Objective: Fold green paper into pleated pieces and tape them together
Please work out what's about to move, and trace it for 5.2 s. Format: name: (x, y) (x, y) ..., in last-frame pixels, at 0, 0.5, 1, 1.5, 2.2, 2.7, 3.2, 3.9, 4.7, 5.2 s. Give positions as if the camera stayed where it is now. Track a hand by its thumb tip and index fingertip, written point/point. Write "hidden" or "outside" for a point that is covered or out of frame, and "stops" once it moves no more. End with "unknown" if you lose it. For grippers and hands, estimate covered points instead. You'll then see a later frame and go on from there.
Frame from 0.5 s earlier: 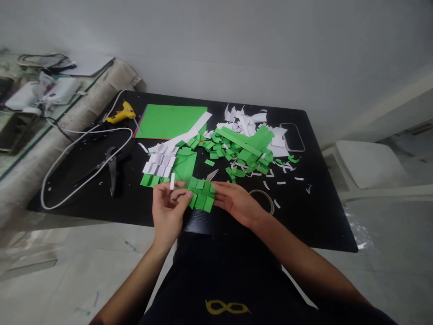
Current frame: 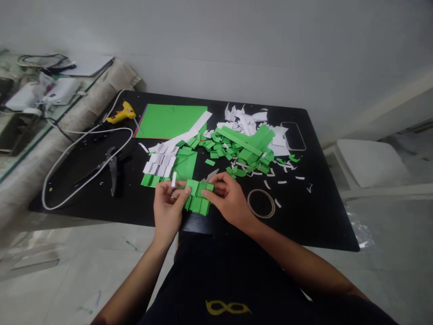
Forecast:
green pleated paper piece: (198, 197) (190, 195) (194, 199) (202, 196) (206, 199) (207, 199) (208, 198) (211, 200) (213, 199) (215, 201)
short white tape strip: (174, 180) (182, 181) (189, 183) (192, 189) (198, 189) (199, 190) (200, 191) (203, 191) (207, 189) hidden
left hand: (191, 188)/(175, 187) (195, 190)/(194, 189) (198, 195)/(192, 191) (187, 195)/(187, 199) (193, 195)/(194, 199) (195, 194)/(196, 199) (195, 195)/(195, 201) (195, 191)/(190, 188) (202, 196)/(202, 198) (208, 199)/(210, 199)
right hand: (200, 192)/(211, 185) (199, 191)/(197, 179) (199, 191)/(205, 186) (202, 188)/(207, 187) (204, 191)/(208, 186) (203, 193)/(209, 189) (199, 194)/(204, 189) (208, 192)/(212, 190) (217, 187)/(220, 181) (215, 195)/(207, 195)

